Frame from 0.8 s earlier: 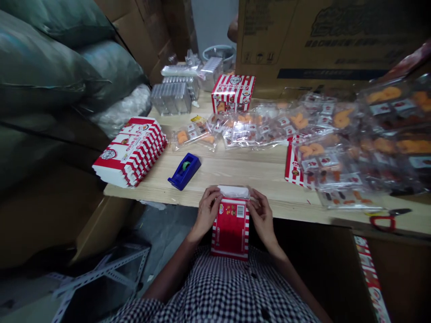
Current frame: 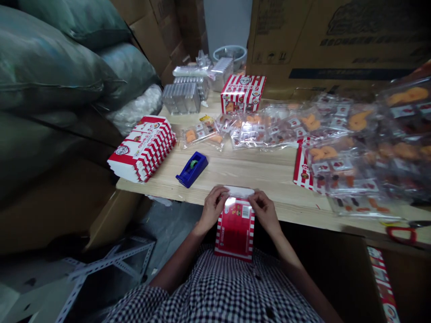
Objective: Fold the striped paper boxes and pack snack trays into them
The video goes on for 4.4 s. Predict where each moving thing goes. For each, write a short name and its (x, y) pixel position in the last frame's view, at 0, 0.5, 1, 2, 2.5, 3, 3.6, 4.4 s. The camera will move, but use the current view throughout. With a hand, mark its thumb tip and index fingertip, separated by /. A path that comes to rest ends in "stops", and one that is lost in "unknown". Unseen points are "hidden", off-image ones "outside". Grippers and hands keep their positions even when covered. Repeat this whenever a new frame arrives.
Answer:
left hand: (228, 196)/(229, 193) (226, 198)/(229, 195) (228, 200)/(229, 201) (228, 198)/(230, 201) (229, 194)/(226, 185) (229, 200)/(233, 195) (229, 198)/(238, 196) (238, 201)/(239, 203)
right hand: (250, 198)/(251, 205) (251, 199)/(250, 202) (248, 202)/(242, 201) (251, 200)/(250, 204) (255, 200)/(261, 195) (252, 203)/(246, 197) (255, 207)/(249, 199) (249, 203)/(245, 200)

